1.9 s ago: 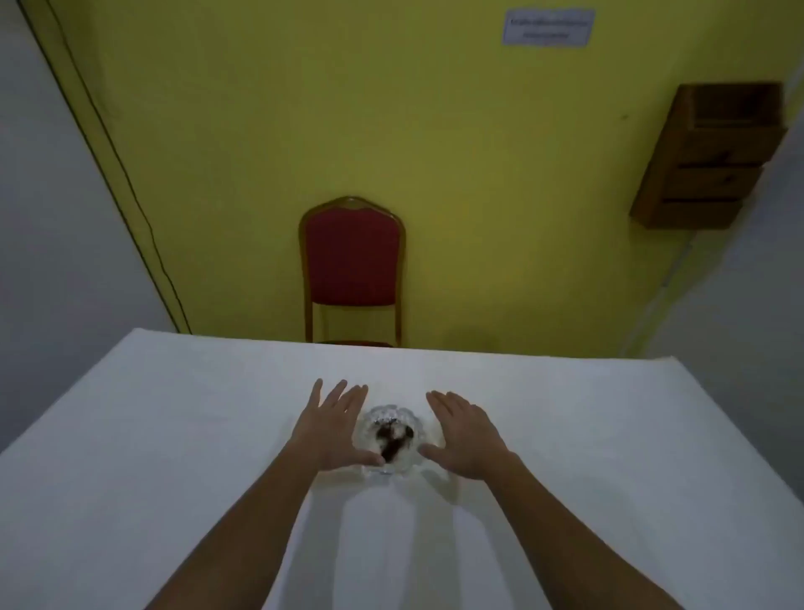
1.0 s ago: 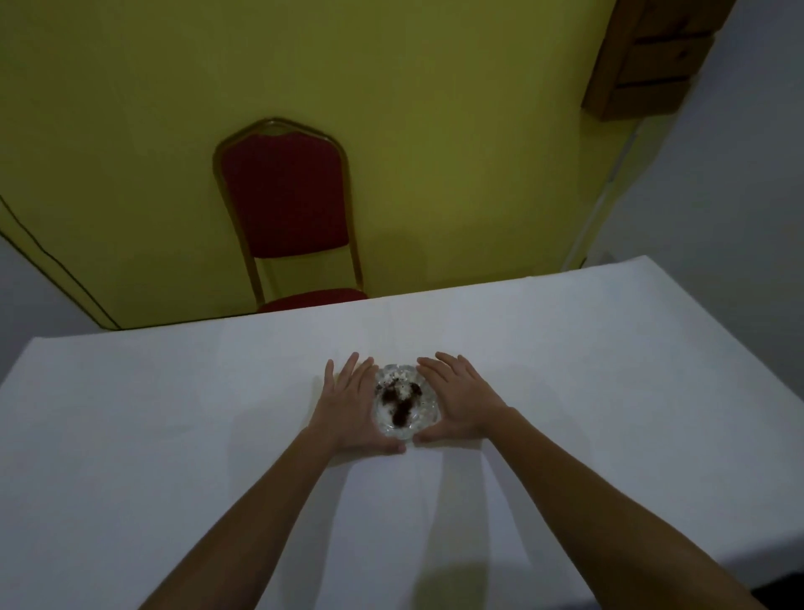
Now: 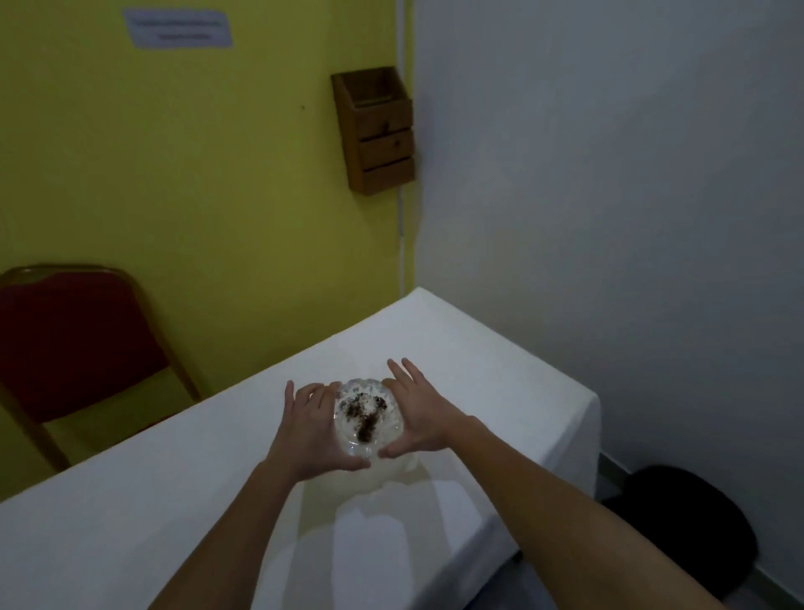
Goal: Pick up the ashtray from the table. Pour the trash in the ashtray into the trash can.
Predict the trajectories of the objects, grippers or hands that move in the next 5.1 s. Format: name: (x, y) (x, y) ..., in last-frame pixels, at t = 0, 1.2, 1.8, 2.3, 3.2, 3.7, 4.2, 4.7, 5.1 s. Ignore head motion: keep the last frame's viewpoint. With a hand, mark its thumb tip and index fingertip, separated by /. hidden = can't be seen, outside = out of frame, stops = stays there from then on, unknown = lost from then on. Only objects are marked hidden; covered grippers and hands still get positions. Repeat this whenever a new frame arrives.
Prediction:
round cut-glass ashtray: (366, 416) (774, 458) (774, 470) (731, 514) (720, 521) (706, 536) (730, 542) (736, 543) (726, 530)
left hand: (371, 469)/(338, 389) (769, 493)/(725, 426) (766, 497)/(731, 441) (723, 542)/(707, 487) (712, 546)/(709, 489) (687, 530)/(672, 487) (653, 507)/(644, 477) stops
right hand: (377, 451)/(384, 375) (787, 485)/(802, 441) (783, 494)/outside (733, 537)/(750, 501) (721, 537)/(733, 516) (717, 537)/(712, 530) (740, 548)/(736, 540) (746, 548)/(749, 540) (737, 540)/(736, 521)

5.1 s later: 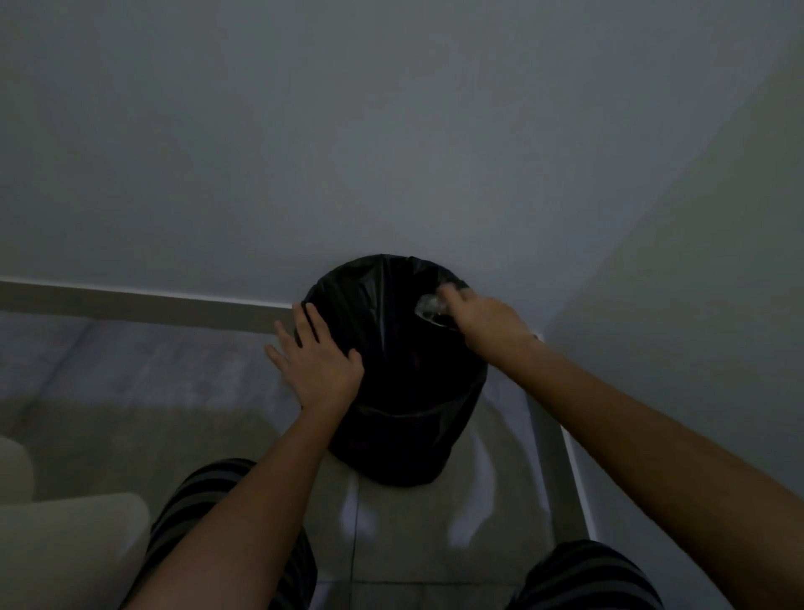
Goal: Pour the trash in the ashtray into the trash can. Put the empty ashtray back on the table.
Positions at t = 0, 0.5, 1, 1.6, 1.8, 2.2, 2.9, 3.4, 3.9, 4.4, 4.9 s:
round cut-glass ashtray: (442, 311) (459, 356) (467, 376) (473, 352) (487, 379) (497, 387) (484, 339) (465, 333) (452, 322) (518, 30) hidden
left hand: (352, 347)/(305, 305) (350, 335)/(300, 305) (373, 330)/(325, 303) (380, 329)/(332, 302) (386, 329)/(343, 300) (389, 331)/(346, 300) (413, 321)/(357, 291) (465, 382)/(435, 298) (450, 371)/(424, 288) (530, 121)/(413, 2) unknown
right hand: (460, 318)/(447, 289) (470, 349)/(459, 351) (482, 357)/(467, 362) (497, 351)/(477, 344) (506, 371)/(490, 371) (514, 370)/(500, 373) (491, 348)/(498, 337) (469, 337)/(467, 322) (448, 379)/(468, 302) outside/(539, 1) unknown

